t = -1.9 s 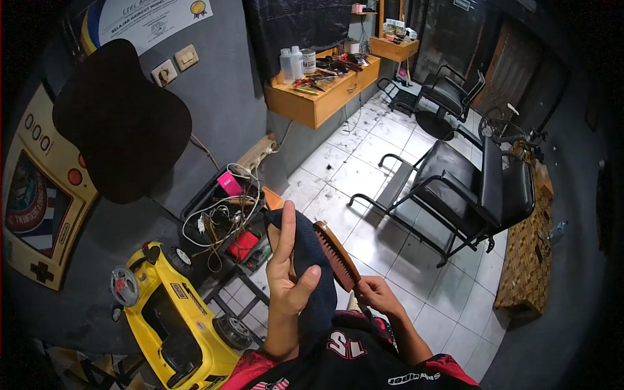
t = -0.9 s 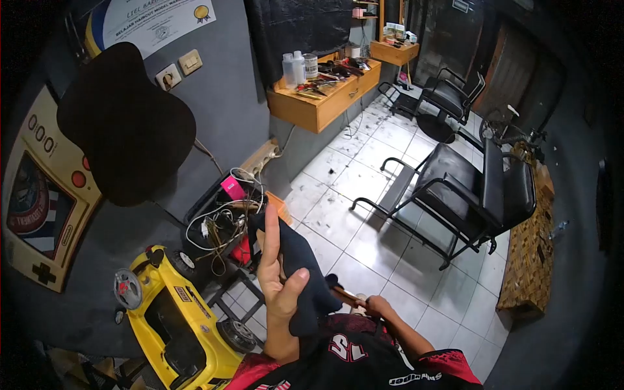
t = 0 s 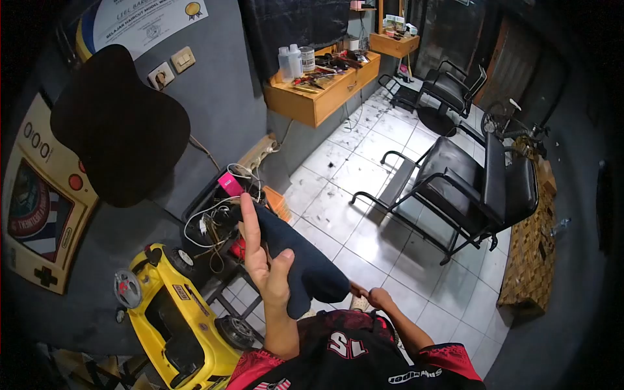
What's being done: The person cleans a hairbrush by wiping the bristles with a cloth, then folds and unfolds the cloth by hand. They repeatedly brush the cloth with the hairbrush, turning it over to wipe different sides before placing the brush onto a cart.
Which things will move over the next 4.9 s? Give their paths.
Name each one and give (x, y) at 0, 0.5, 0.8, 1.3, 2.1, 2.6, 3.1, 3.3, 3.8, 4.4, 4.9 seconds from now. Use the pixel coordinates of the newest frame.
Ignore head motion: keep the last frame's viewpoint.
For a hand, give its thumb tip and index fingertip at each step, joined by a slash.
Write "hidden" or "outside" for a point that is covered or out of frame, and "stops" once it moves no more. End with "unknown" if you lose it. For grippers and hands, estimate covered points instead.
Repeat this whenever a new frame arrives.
wooden hairbrush: (355, 289) (336, 291) (353, 279) (328, 287) (324, 296) (347, 236) (349, 309) (330, 269) (326, 286) (344, 170) (386, 217)
dark navy cloth: (304, 263) (312, 241) (299, 251) (314, 246) (291, 244) (287, 252) (233, 252) (251, 258) (286, 209) (383, 163) (399, 170)
left hand: (291, 252)/(251, 200) (323, 241)/(279, 188) (291, 241)/(250, 192) (299, 220)/(253, 191) (268, 221)/(215, 215) (276, 235)/(229, 228) (214, 233)/(170, 226) (236, 238)/(196, 227) (263, 188)/(223, 174) (380, 162)/(358, 133) (386, 160)/(372, 133)
right hand: (360, 291)/(371, 299) (334, 292)/(343, 300) (361, 288)/(373, 297) (336, 288)/(339, 297) (327, 297)/(336, 299) (354, 267)/(347, 284) (358, 312)/(366, 313) (343, 285)/(346, 301) (334, 289)/(341, 293) (372, 203)/(368, 213) (395, 228)/(395, 243)

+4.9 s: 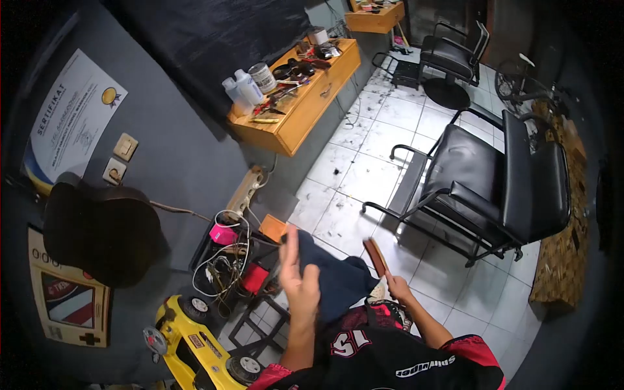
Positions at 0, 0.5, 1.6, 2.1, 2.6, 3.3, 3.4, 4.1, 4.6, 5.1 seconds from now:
wooden hairbrush: (376, 259) (380, 265) (389, 248) (388, 288) (399, 253) (418, 243) (379, 256) (381, 244) (383, 255) (381, 247)
dark navy cloth: (331, 278) (353, 265) (364, 283) (369, 287) (374, 286) (370, 286) (368, 292) (365, 282) (366, 288) (350, 285)
left hand: (312, 268)/(293, 229) (346, 262)/(347, 222) (370, 263)/(371, 259) (365, 260)/(370, 255) (375, 256)/(376, 254) (365, 252)/(367, 251) (368, 251)/(371, 250) (357, 257)/(358, 254) (366, 253)/(368, 252) (329, 246)/(333, 243)
right hand: (386, 273)/(388, 288) (387, 277)/(391, 285) (402, 272)/(397, 288) (395, 293)/(406, 301) (408, 280)/(400, 292) (414, 271)/(403, 287) (390, 281)/(388, 293) (395, 272)/(394, 281) (392, 282)/(384, 295) (394, 269)/(394, 284)

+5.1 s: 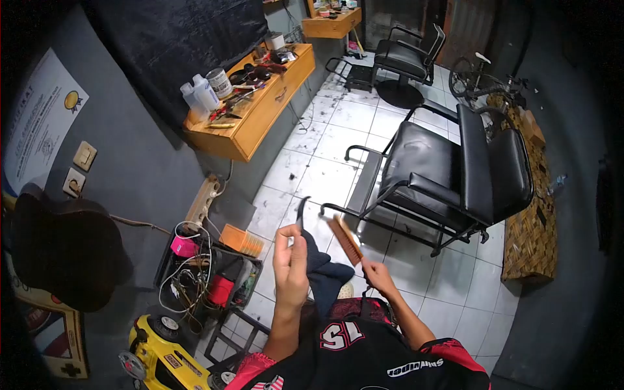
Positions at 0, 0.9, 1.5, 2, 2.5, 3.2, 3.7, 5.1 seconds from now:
wooden hairbrush: (346, 241) (349, 244) (346, 245) (347, 281) (328, 245) (316, 235) (323, 242) (296, 301)
dark navy cloth: (325, 273) (327, 264) (315, 285) (316, 284) (315, 269) (293, 249) (256, 263) (259, 289)
left hand: (298, 235)/(302, 232) (317, 239)/(318, 235) (296, 246)/(300, 240) (300, 253)/(302, 249) (290, 233)/(291, 220) (297, 240)/(271, 216) (265, 268)/(225, 254) (255, 327)/(255, 325)
right hand: (363, 261)/(364, 277) (362, 265)/(357, 283) (363, 264)/(368, 277) (350, 284)/(361, 287) (348, 269)/(348, 283) (334, 266)/(333, 279) (330, 277)/(338, 276) (323, 316)/(323, 312)

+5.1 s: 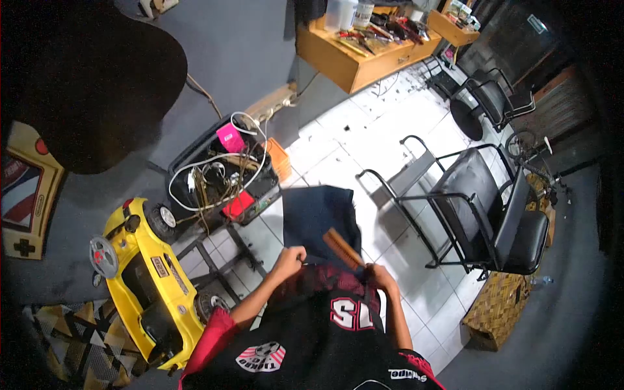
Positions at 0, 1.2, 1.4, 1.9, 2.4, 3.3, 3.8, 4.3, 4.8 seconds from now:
wooden hairbrush: (344, 250) (448, 204) (395, 237) (336, 238) (382, 236) (346, 275) (338, 187) (341, 220) (333, 274)
dark navy cloth: (318, 222) (358, 231) (360, 211) (337, 273) (339, 269) (279, 237) (302, 253) (272, 268) (226, 272)
left hand: (297, 262)/(299, 259) (324, 208)/(347, 193) (313, 235)/(334, 220) (322, 278)/(324, 265) (333, 283)/(330, 279) (282, 197)/(298, 194) (314, 243)/(313, 244) (297, 250)/(297, 251) (214, 241)/(228, 247)
right hand: (365, 275)/(366, 271) (420, 239)/(427, 217) (398, 251)/(400, 235) (359, 272)/(361, 269) (376, 280)/(383, 277) (344, 269)/(346, 278) (336, 248)/(325, 258) (347, 251)/(338, 263) (336, 277)/(344, 282)

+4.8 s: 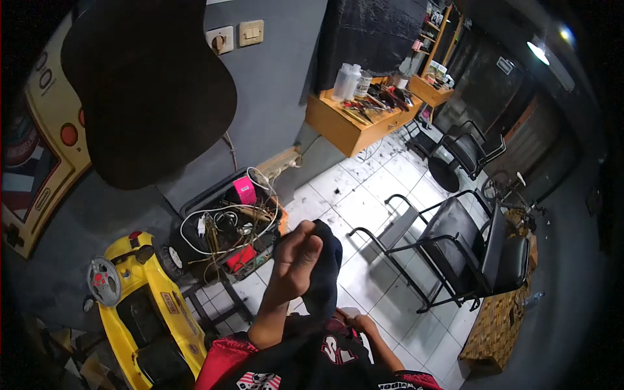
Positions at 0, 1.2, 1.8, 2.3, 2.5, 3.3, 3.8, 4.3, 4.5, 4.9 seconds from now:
wooden hairbrush: (343, 314) (398, 259) (356, 264) (346, 295) (343, 304) (348, 302) (359, 283) (377, 252) hidden hidden
dark navy cloth: (325, 265) (340, 271) (327, 261) (346, 262) (349, 261) (357, 267) (359, 266) (321, 257) (331, 260) (301, 260)
left hand: (321, 238)/(325, 246) (375, 247)/(371, 248) (350, 234)/(351, 238) (345, 231)/(349, 236) (350, 233)/(353, 236) (358, 238)/(360, 239) (360, 244)/(362, 238) (345, 234)/(345, 234) (340, 236)/(345, 235) (327, 232)/(328, 230)
right hand: (347, 316)/(353, 321) (391, 280)/(370, 295) (363, 285)/(358, 302) (336, 307)/(343, 315) (344, 308)/(349, 317) (348, 302)/(350, 314) (341, 295)/(337, 301) (378, 274)/(362, 295) (341, 285)/(336, 299) (347, 284)/(345, 300)

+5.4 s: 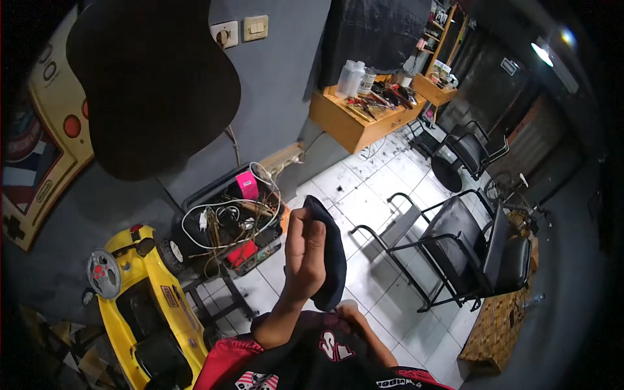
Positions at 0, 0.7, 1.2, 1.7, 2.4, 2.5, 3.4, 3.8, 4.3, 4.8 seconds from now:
wooden hairbrush: hidden hidden (385, 235) (346, 304) (331, 305) (339, 294) hidden hidden (358, 225) (326, 303)
dark navy cloth: (330, 252) (328, 250) (315, 260) (294, 249) (293, 242) (292, 239) (297, 246) (312, 245) (297, 256) (304, 242)
left hand: (317, 222)/(322, 224) (319, 218)/(321, 212) (347, 235)/(358, 231) (352, 246)/(344, 219) (343, 235)/(329, 209) (343, 236)/(328, 207) (351, 248)/(339, 210) (352, 242)/(346, 211) (352, 246)/(330, 205) (327, 245)/(284, 201)
right hand: (329, 305)/(335, 308) (335, 301)/(337, 310) (381, 268)/(355, 267) (344, 301)/(351, 311) (339, 307)/(345, 312) (346, 298)/(352, 305) (353, 278)/(353, 288) (332, 286)/(334, 293) (356, 274)/(343, 290) (332, 307)/(340, 310)

